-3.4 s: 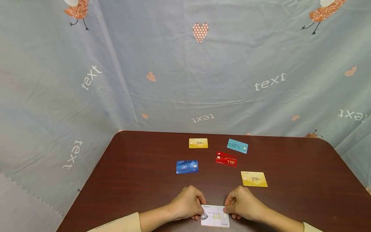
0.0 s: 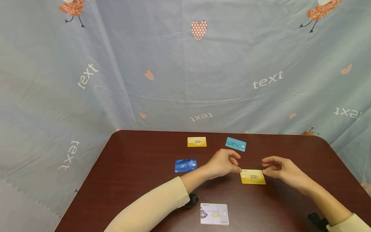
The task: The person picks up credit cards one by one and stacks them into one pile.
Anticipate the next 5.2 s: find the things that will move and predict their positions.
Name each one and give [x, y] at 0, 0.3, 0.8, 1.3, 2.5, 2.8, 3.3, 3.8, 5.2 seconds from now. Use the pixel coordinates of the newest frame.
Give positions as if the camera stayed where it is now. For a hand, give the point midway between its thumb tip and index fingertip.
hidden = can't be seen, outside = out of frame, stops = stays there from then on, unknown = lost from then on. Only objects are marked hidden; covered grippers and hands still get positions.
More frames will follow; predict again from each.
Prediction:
left hand: [232, 165] [233, 167] [233, 171] [234, 174] [234, 177] [233, 176] [233, 176] [232, 174] [231, 165]
right hand: [253, 165] [254, 169] [255, 171] [253, 174] [252, 176] [251, 175] [251, 173] [252, 172] [250, 167]

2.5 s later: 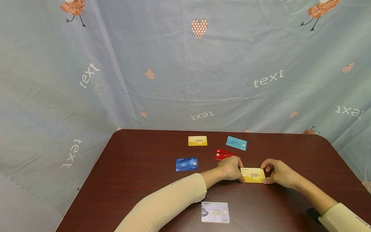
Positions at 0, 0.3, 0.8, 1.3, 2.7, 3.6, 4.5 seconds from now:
yellow card: [253, 175] [253, 175] [254, 175] [253, 175] [250, 169] [236, 169] [227, 177]
left hand: [234, 176] [234, 175] [234, 175] [233, 172] [231, 164] [217, 164] [208, 172]
right hand: [253, 175] [252, 174] [252, 172] [253, 171] [251, 166] [238, 165] [228, 173]

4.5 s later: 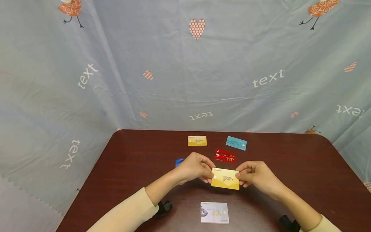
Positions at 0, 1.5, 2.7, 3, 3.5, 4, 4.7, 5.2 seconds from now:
yellow card: [225, 179] [214, 199] [214, 211] stops
left hand: [207, 172] [196, 192] [195, 204] [195, 206] [194, 206] [195, 206] [194, 202] [189, 184]
right hand: [227, 174] [215, 194] [214, 204] [214, 205] [215, 207] [215, 207] [215, 205] [214, 191]

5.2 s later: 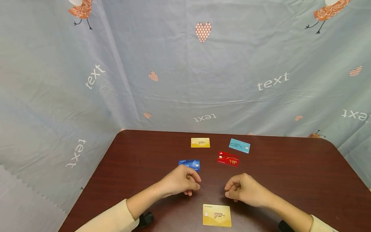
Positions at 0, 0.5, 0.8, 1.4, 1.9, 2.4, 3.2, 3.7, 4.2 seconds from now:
left hand: [192, 185] [185, 172] [178, 164] [170, 158] [168, 157] [168, 157] [171, 163] [172, 165] [173, 166]
right hand: [217, 193] [216, 178] [212, 172] [204, 165] [199, 161] [194, 161] [191, 161] [190, 163] [189, 164]

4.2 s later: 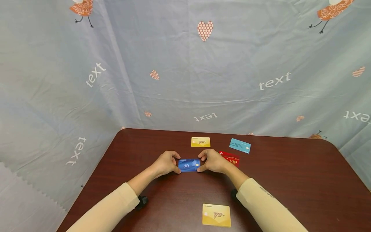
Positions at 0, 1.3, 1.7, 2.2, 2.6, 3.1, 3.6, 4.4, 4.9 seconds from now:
dark blue VIP card: [189, 165] [189, 165] [189, 165] [190, 166] [192, 165] [194, 165] [199, 169] [206, 174] [209, 179]
left hand: [173, 165] [173, 166] [172, 165] [173, 163] [174, 161] [177, 162] [182, 165] [189, 170] [192, 175]
right hand: [190, 163] [190, 164] [190, 162] [191, 161] [192, 160] [195, 160] [199, 163] [206, 169] [209, 174]

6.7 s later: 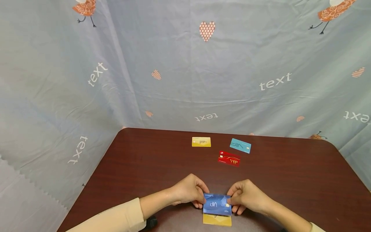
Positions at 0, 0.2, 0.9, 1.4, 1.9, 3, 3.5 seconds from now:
dark blue VIP card: [217, 204] [217, 207] [217, 212] stops
left hand: [200, 198] [200, 200] [199, 204] [198, 206] [198, 206] [201, 188] [201, 166]
right hand: [218, 198] [218, 201] [218, 207] [218, 207] [218, 207] [219, 201] [227, 182]

